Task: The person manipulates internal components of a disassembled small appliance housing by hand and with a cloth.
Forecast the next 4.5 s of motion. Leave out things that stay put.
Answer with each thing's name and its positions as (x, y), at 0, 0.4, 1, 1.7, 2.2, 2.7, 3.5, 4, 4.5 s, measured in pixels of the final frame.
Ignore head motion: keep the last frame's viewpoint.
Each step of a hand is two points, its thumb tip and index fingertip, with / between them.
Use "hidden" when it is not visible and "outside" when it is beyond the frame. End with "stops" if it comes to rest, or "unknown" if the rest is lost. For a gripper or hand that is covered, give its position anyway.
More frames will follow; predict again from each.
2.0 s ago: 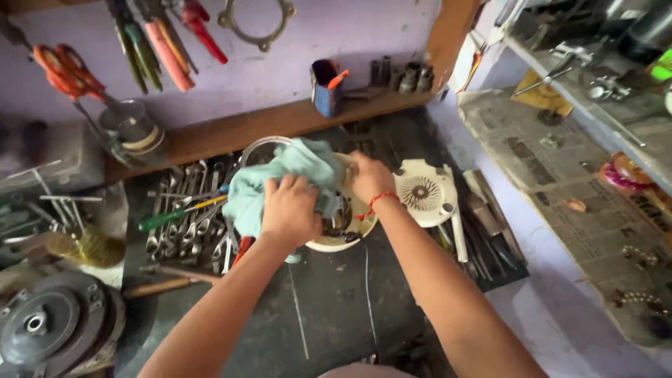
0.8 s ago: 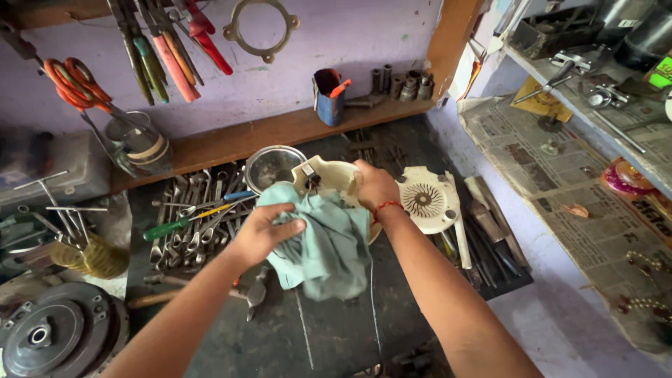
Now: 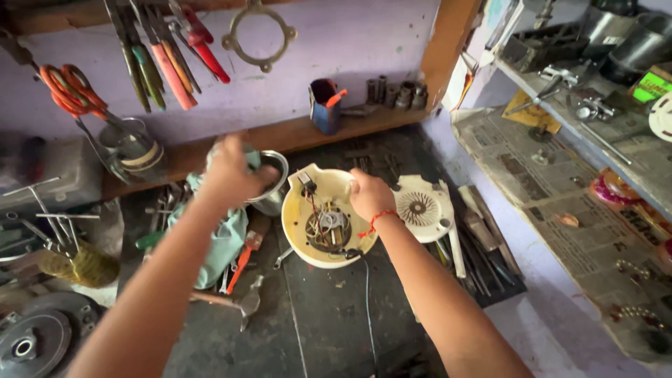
light teal cloth: (217, 226) (212, 206) stops
left hand: (271, 171)/(238, 135) (312, 189)/(295, 174) (307, 193)/(291, 173) (310, 197)/(289, 172) (313, 199)/(295, 162) (324, 211)/(321, 200) (315, 213)/(321, 206) (313, 206)/(319, 203) (313, 203)/(316, 194)
right hand: (351, 181)/(350, 172) (358, 190)/(349, 172) (357, 187)/(348, 171) (355, 184)/(353, 169) (343, 201)/(340, 194) (343, 207)/(333, 199) (334, 209)/(330, 200) (333, 209)/(332, 199) (321, 209)/(331, 194)

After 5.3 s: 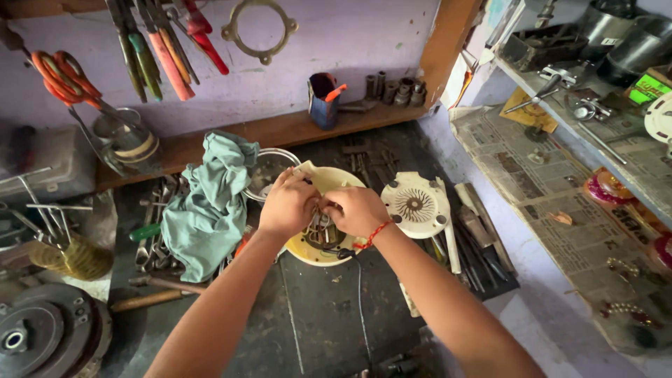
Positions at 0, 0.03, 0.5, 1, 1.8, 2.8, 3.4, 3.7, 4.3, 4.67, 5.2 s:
left hand: (316, 201)/(316, 198) (317, 200)/(317, 197) (319, 199)/(323, 191) (320, 204)/(319, 197) (324, 208)/(320, 199) (320, 202)/(320, 199) (321, 206)/(320, 202) (320, 203)/(323, 199) (322, 205)/(323, 203) (318, 208)/(322, 199) (324, 217)/(321, 210)

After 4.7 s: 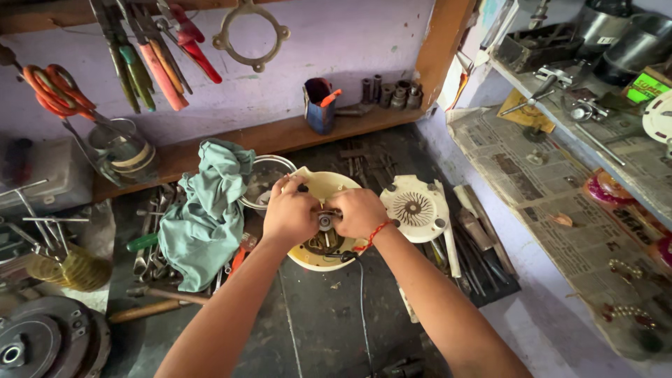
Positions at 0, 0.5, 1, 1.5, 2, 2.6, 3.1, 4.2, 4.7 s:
left hand: (313, 216)/(317, 207) (320, 225)/(316, 218) (320, 226)/(315, 220) (322, 230)/(315, 221) (314, 227)/(314, 220) (317, 228)/(320, 223) (317, 226)/(319, 223) (319, 226)/(317, 222) (315, 225)/(313, 224)
right hand: (333, 218)/(329, 211) (331, 222)/(329, 217) (332, 222)/(331, 218) (330, 223)/(329, 217) (321, 226)/(328, 218) (328, 225)/(332, 222) stops

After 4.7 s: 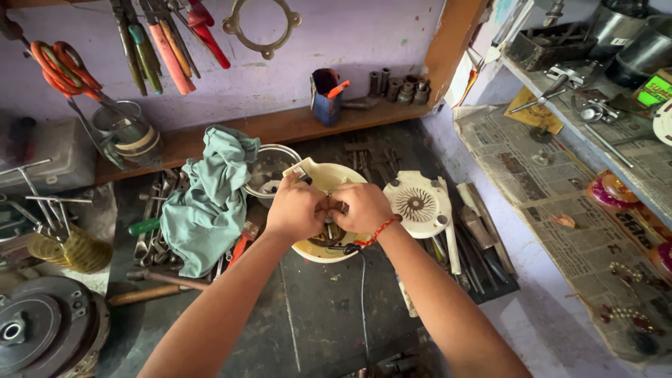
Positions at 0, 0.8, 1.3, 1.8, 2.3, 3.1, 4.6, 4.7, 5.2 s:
right hand: (332, 215)/(335, 208) (330, 217)/(338, 208) (346, 217)/(346, 206) (343, 206)/(337, 199) (343, 207)/(341, 202) (338, 205)/(338, 201) stops

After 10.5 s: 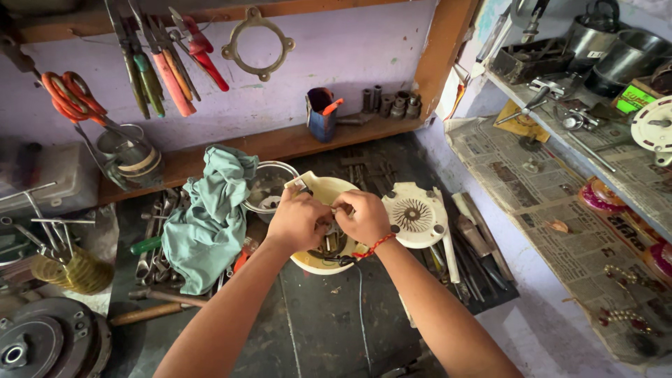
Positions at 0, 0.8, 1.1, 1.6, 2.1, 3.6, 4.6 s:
left hand: (320, 227)/(326, 222) (307, 212)/(316, 203) (311, 218)/(318, 208) (319, 218)/(320, 209) (317, 224)/(321, 217) (319, 215)/(324, 204) (326, 211)/(324, 205)
right hand: (339, 208)/(336, 205) (328, 231)/(320, 224) (330, 230)/(324, 229) (326, 227)/(331, 217) (326, 229)/(330, 221) (329, 216)/(332, 211) (329, 216)/(331, 210)

